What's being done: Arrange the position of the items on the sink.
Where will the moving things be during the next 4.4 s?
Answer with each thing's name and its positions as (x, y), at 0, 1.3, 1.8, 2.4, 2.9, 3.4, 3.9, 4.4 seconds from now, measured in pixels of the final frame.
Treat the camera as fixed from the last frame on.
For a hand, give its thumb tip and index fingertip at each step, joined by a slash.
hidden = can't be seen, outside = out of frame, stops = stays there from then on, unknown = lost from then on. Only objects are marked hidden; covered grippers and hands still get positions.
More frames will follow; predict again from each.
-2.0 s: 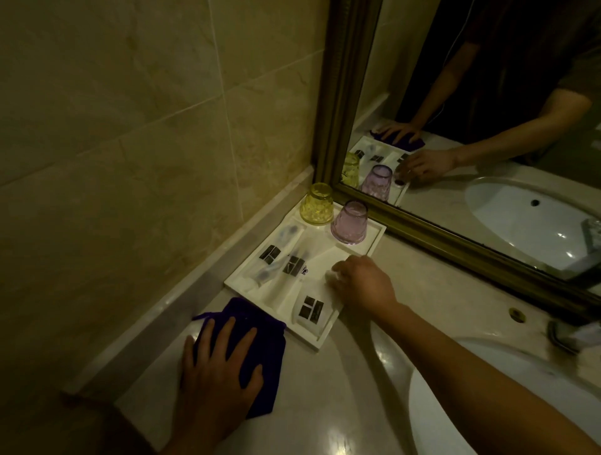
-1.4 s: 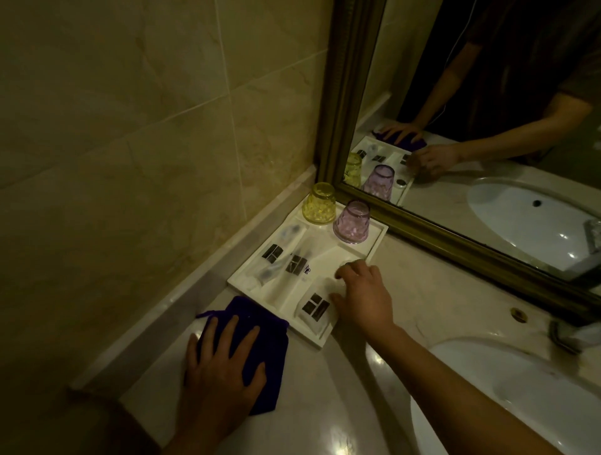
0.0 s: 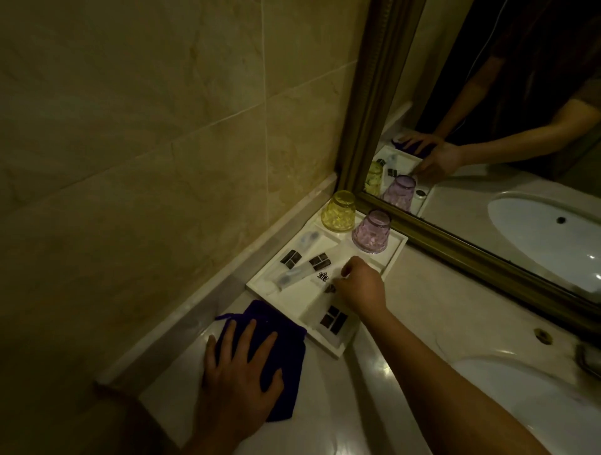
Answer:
wrapped toothbrush packet: (319, 262) (335, 242) (309, 273) (306, 271) stops
right hand: (337, 278)/(344, 274) (341, 229)/(341, 232) (315, 264)/(320, 269) (292, 279)/(311, 263) (286, 279)/(305, 264) (346, 280)/(354, 274) (333, 283)/(338, 266) (324, 272)/(337, 264)

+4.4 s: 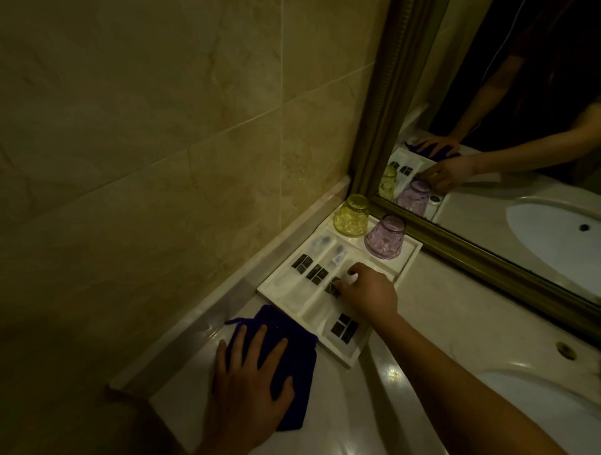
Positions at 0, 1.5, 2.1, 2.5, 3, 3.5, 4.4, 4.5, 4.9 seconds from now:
wrapped comb packet: (336, 287) (345, 278) (337, 286) stops
right hand: (336, 277)/(349, 270) (354, 272)/(365, 269) (341, 288)/(345, 286) (323, 282)/(330, 266) (311, 291)/(313, 268) (330, 307)/(330, 305) (347, 339)/(348, 321) (350, 334)/(348, 316) (337, 343)/(329, 321)

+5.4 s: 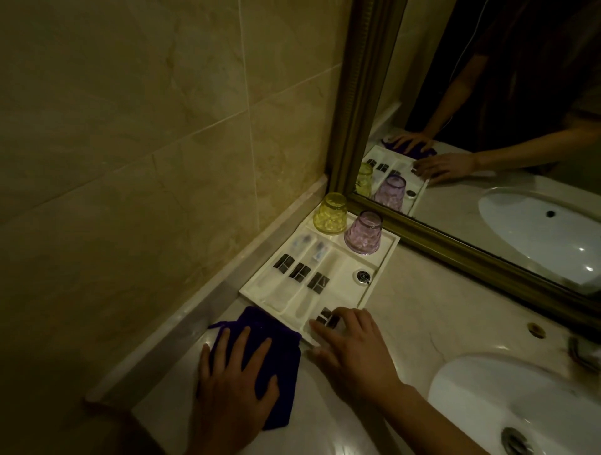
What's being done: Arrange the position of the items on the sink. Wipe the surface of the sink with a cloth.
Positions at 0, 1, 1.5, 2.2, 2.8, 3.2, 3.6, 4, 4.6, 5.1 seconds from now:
purple cloth: (265, 360) (265, 360) (265, 360) (265, 360) (265, 360) (265, 360) (265, 360) (257, 361) (291, 358) outside
left hand: (272, 386)/(267, 348) (273, 388)/(267, 350) (272, 390)/(267, 351) (274, 389)/(268, 348) (272, 389)/(267, 348) (273, 391)/(267, 353) (273, 389)/(266, 350) (256, 354)/(225, 327) (249, 366)/(254, 350) outside/(320, 432)
right hand: (315, 344)/(315, 317) (344, 298)/(350, 281) (357, 230)/(378, 203) (360, 231)/(369, 213) (353, 293)/(351, 281) (318, 353)/(312, 324) (321, 340)/(318, 315) (266, 398)/(264, 360) (302, 373)/(293, 365) outside

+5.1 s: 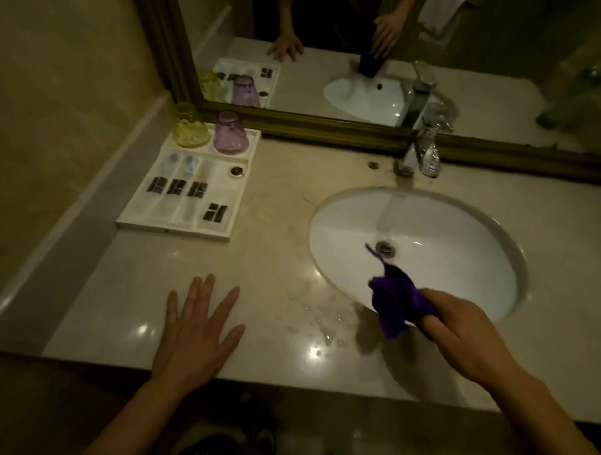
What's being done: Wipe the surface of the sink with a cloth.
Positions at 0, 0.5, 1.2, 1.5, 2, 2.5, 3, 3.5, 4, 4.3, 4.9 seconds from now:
purple cloth: (398, 299) (426, 352) (492, 345) (403, 342) (450, 339) (400, 348) (365, 324) (335, 305) (290, 304) (364, 285) (318, 322)
right hand: (416, 312)/(403, 315) (427, 376)/(431, 340) (476, 352)/(490, 324) (384, 352)/(395, 318) (436, 347)/(448, 319) (380, 366)/(391, 333) (351, 339)/(357, 305) (319, 308)/(327, 277) (269, 345)/(264, 308) (370, 290)/(366, 277) (295, 354)/(304, 309)

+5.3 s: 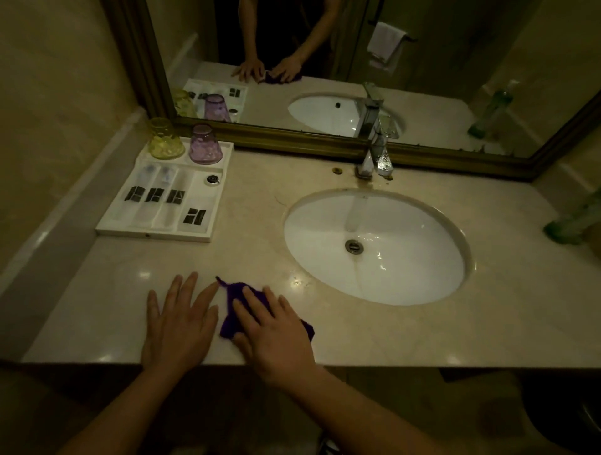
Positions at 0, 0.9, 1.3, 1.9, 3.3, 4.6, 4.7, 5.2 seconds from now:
purple cloth: (258, 315) (310, 289) (240, 318) (247, 312) (293, 277) (305, 323) (248, 328) (265, 248)
left hand: (212, 305)/(211, 278) (211, 307)/(209, 290) (189, 299)/(188, 286) (198, 306)/(200, 290) (163, 308)/(163, 279) (187, 302)/(171, 274) (184, 303)/(171, 274) (178, 302)/(171, 276)
right hand: (234, 330)/(235, 299) (289, 305)/(297, 275) (211, 350)/(211, 320) (223, 339)/(224, 311) (274, 284)/(286, 259) (276, 337)/(286, 312) (218, 354)/(223, 324) (244, 254)/(251, 233)

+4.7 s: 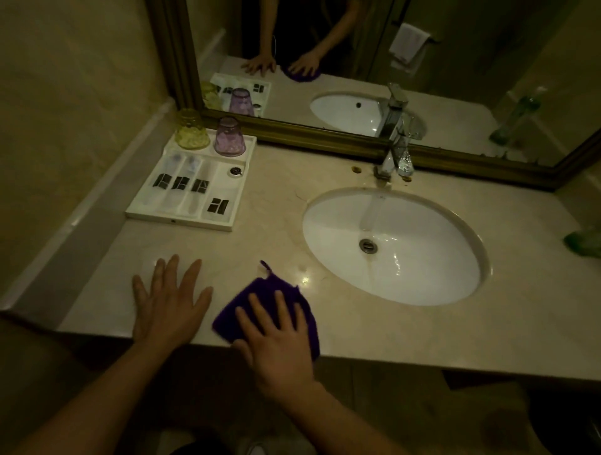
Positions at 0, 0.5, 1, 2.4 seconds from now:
purple cloth: (267, 315) (285, 240) (250, 293) (160, 269)
left hand: (207, 287)/(195, 259) (202, 286)/(195, 261) (181, 284)/(168, 267) (131, 337)/(71, 321)
right hand: (238, 337)/(243, 309) (265, 244)/(271, 225) (233, 325)/(219, 303) (172, 274)/(166, 261)

